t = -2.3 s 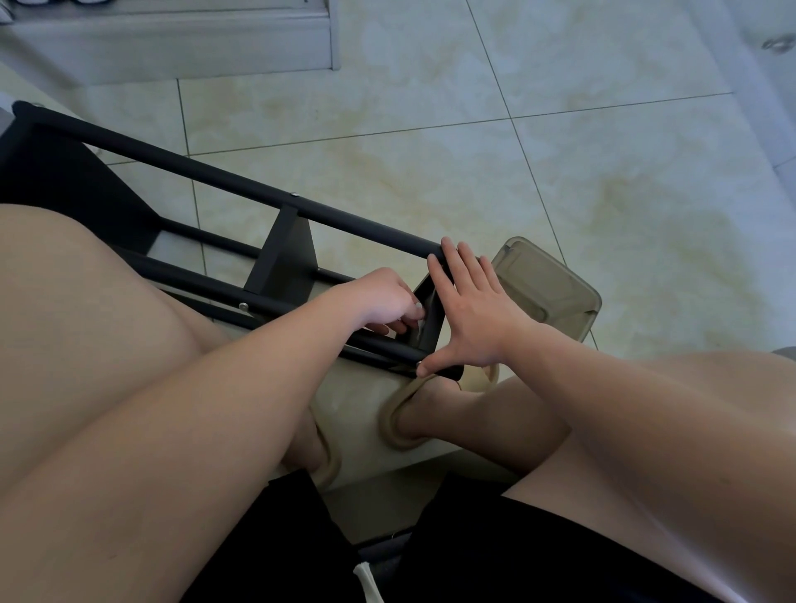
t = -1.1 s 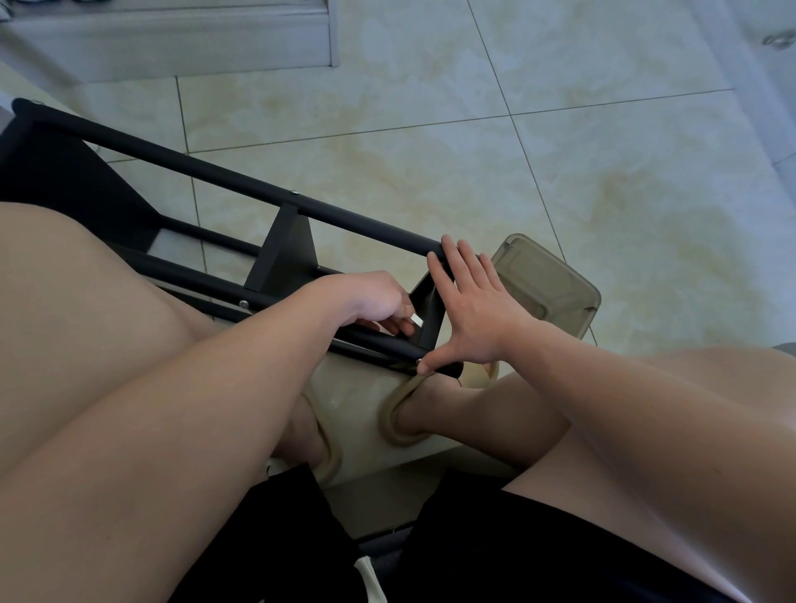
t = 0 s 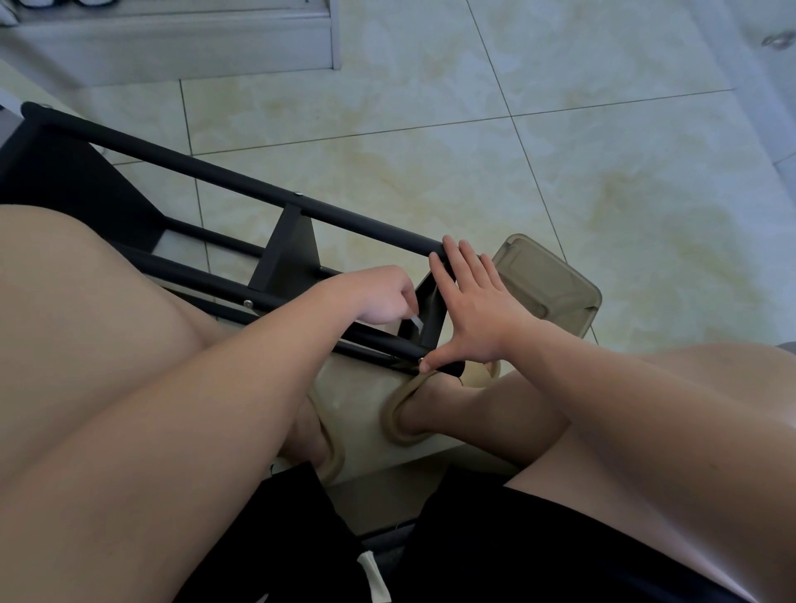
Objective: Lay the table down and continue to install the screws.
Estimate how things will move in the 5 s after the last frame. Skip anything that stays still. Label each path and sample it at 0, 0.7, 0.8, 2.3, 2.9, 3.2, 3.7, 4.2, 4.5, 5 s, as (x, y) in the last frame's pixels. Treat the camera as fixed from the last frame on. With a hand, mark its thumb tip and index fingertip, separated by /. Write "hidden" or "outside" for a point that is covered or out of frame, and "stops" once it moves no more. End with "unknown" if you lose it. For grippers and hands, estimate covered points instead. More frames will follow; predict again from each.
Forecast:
black three-tier side table: (246, 242) (246, 242) (246, 242) (247, 241) (247, 243) (249, 244) (222, 243) (273, 227) (325, 235) (340, 251)
small silver wrench: (415, 321) (421, 302) (421, 302) (419, 314) (413, 325) (414, 333) (321, 218) (359, 226) (361, 218) (375, 265)
left hand: (411, 310)/(417, 315) (422, 303)/(424, 302) (422, 301)/(423, 302) (415, 303)/(416, 314) (403, 321)/(409, 332) (403, 332)/(406, 335) (297, 211)/(305, 222) (347, 225)/(348, 237) (338, 219)/(345, 226) (348, 269)/(358, 279)
right hand: (410, 367)/(435, 249) (411, 368)/(434, 250) (410, 367)/(434, 249) (411, 369)/(434, 249) (411, 367)/(436, 249) (413, 368)/(436, 249) (361, 347)/(361, 281) (437, 292)/(424, 274) (443, 276)/(444, 246) (407, 294)/(419, 257)

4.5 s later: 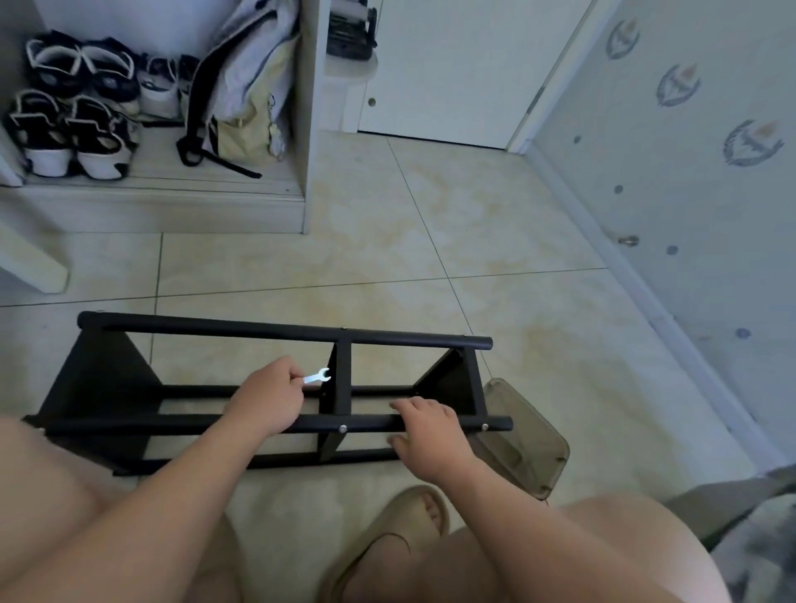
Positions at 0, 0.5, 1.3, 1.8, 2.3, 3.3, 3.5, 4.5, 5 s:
black three-tier side table: (280, 392) (293, 407) (285, 404) stops
small silver wrench: (316, 377) (325, 421) (329, 421) (336, 419) (337, 410) (338, 409) (337, 412) (335, 431) (336, 422)
left hand: (294, 377)/(300, 385) (298, 425)/(307, 435) (315, 419)/(318, 420) (332, 403)/(335, 412) (334, 398)/(335, 406) (336, 401)/(339, 408) (334, 403)/(338, 412) (322, 436)/(326, 439) (328, 416)/(337, 422)
right hand: (389, 432)/(391, 401) (355, 453)/(367, 413) (328, 458)/(351, 363) stops

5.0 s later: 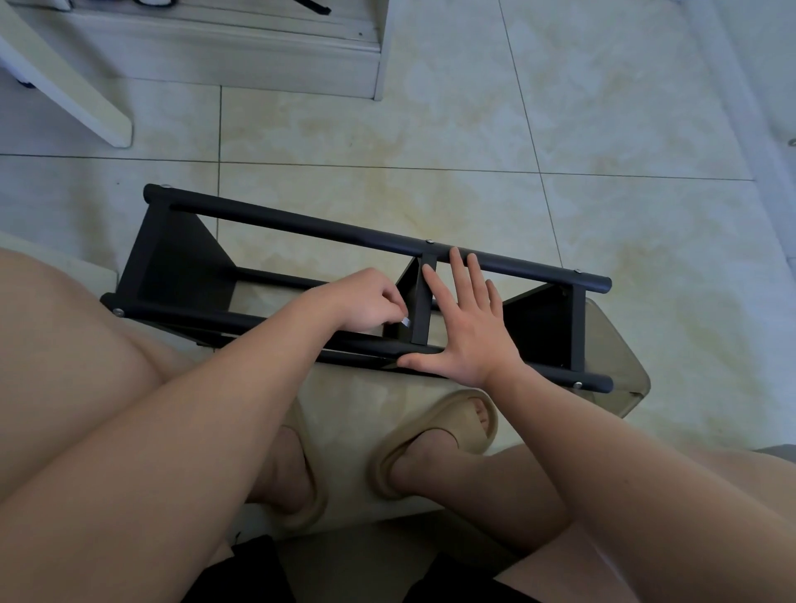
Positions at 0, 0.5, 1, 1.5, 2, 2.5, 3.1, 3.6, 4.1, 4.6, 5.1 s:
left hand: (397, 314)/(407, 321) (408, 299)/(405, 301) (409, 299)/(407, 303) (406, 299)/(407, 303) (400, 306)/(402, 315) (396, 320)/(398, 329) (389, 323)/(393, 325) (407, 306)/(405, 307) (403, 299)/(407, 301) (404, 298)/(403, 299) (404, 298)/(404, 308)

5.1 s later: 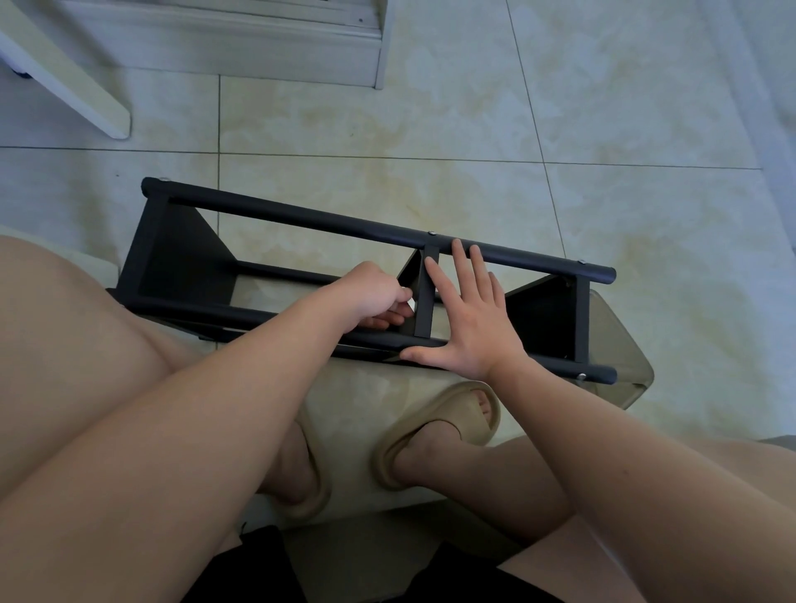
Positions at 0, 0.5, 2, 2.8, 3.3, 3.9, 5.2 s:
black three-tier side table: (357, 286) (357, 287) (370, 283) (367, 224) (351, 210) (341, 253) (340, 262)
small silver wrench: (410, 302) (407, 312) (420, 197) (395, 150) (358, 236) (345, 305) (347, 315)
left hand: (407, 290)/(407, 299) (396, 304)/(401, 316) (382, 200)/(392, 203) (372, 158)/(374, 159) (337, 241)/(339, 236) (326, 295)/(321, 304) (337, 306)/(337, 309)
right hand: (399, 348)/(430, 256) (400, 348)/(429, 256) (469, 260)/(484, 192) (462, 196)/(476, 190) (422, 280)/(425, 270) (380, 324)/(387, 257) (352, 345)/(375, 289)

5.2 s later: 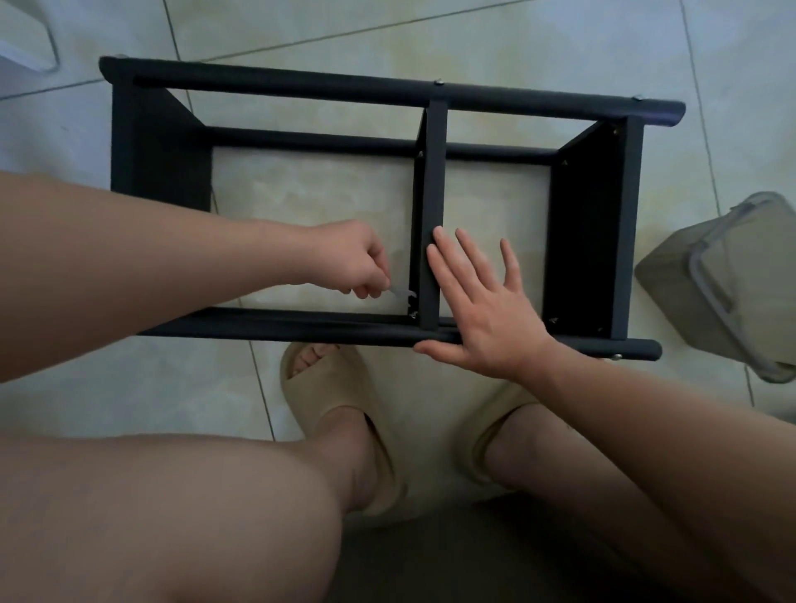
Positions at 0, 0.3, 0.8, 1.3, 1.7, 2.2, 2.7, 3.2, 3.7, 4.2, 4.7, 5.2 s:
small silver wrench: (400, 292) (407, 295) (411, 294) (413, 289) (412, 293) (415, 285) (411, 289) (408, 301) (408, 309) (409, 303) (413, 288) (412, 290)
left hand: (385, 281)/(386, 286) (404, 289)/(395, 285) (405, 287)/(406, 283) (413, 283)/(411, 283) (410, 283)/(411, 285) (415, 279)/(415, 283) (406, 282)/(411, 292) (395, 300)/(402, 304) (398, 312)/(403, 315) (409, 294)/(411, 293) (416, 279)/(415, 286) (413, 283)/(414, 287)

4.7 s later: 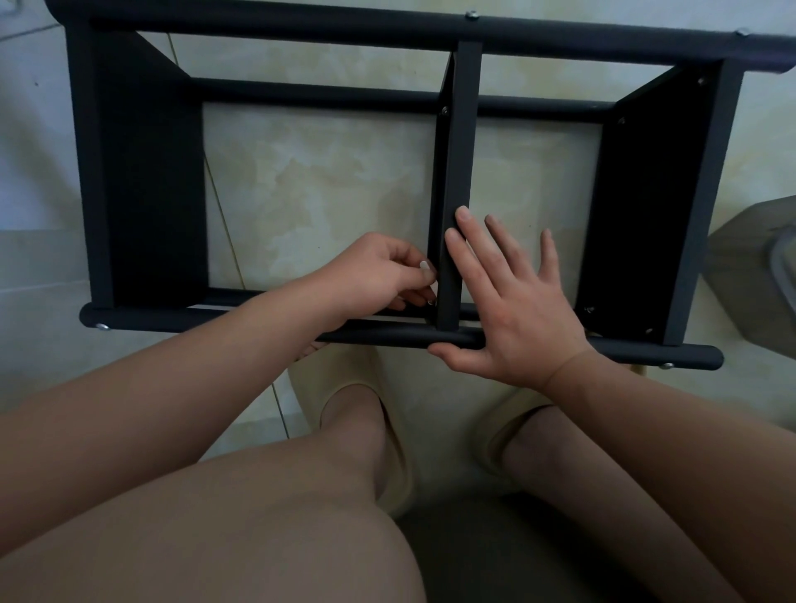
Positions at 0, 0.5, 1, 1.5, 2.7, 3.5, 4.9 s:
black three-tier side table: (397, 190) (397, 190) (397, 190) (398, 190) (408, 205) (388, 170) (392, 326)
small silver wrench: (432, 281) (430, 283) (430, 283) (426, 294) (424, 45) outside (444, 322)
left hand: (435, 270)/(434, 280) (432, 275)/(432, 281) (425, 273)/(429, 285) (415, 289)/(421, 297) (391, 30)/(388, 48) outside (389, 347)/(395, 321)
right hand: (430, 339)/(455, 232) (430, 339)/(455, 231) (430, 339)/(455, 232) (431, 338)/(456, 232) (523, 143)/(542, 35) outside (541, 463)/(597, 263)

